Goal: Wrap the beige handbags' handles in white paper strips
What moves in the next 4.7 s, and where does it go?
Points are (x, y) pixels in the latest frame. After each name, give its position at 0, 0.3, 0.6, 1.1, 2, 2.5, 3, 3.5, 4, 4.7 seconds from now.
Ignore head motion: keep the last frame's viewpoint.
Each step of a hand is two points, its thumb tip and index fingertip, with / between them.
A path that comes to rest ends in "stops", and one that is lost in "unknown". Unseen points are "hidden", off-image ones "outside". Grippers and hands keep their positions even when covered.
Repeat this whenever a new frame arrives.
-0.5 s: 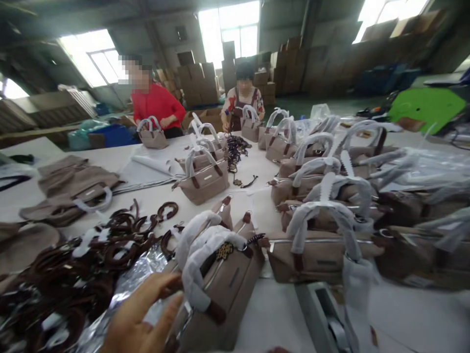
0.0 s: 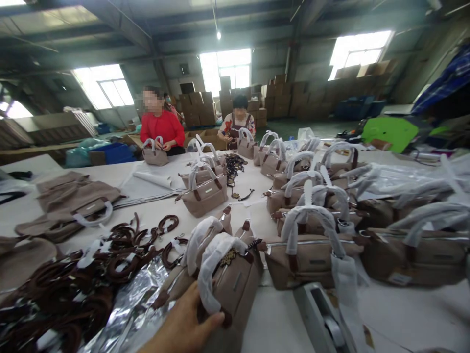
beige handbag with charm: (231, 286) (227, 290) (222, 289) outside outside outside outside outside outside outside
left hand: (217, 308)/(216, 282) (215, 293)/(218, 291) (209, 289)/(211, 283) outside/(193, 336) outside outside outside outside outside outside

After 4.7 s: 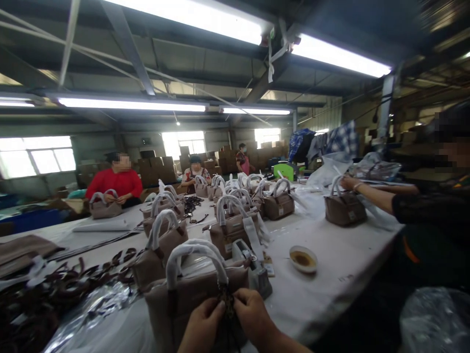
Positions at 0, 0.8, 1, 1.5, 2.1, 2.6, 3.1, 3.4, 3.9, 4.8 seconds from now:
white wrapping paper sheet: hidden hidden hidden hidden hidden (274, 329) (240, 344) (233, 337) (231, 336) (232, 330)
right hand: (230, 300)/(228, 310) (259, 329)/(251, 325) (360, 306)/(347, 297) (460, 308)/(469, 311) outside (288, 345)/(293, 346) (247, 326)/(241, 332) (233, 300)/(227, 297) (217, 301)/(217, 297) (219, 312)/(218, 308)

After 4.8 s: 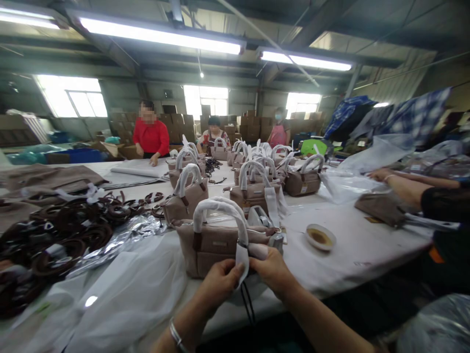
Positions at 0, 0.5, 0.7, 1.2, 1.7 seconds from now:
white wrapping paper sheet: (251, 275) (250, 273) (255, 280) (262, 286) (255, 294)
left hand: (245, 262)/(247, 272) (248, 269)/(252, 273) (246, 264)/(250, 271) (252, 260)/(253, 264) (249, 259)/(250, 262)
right hand: (242, 259)/(239, 256) (245, 262)/(242, 258) (267, 305)/(250, 289) (275, 314)/(281, 337) (259, 263)/(255, 265)

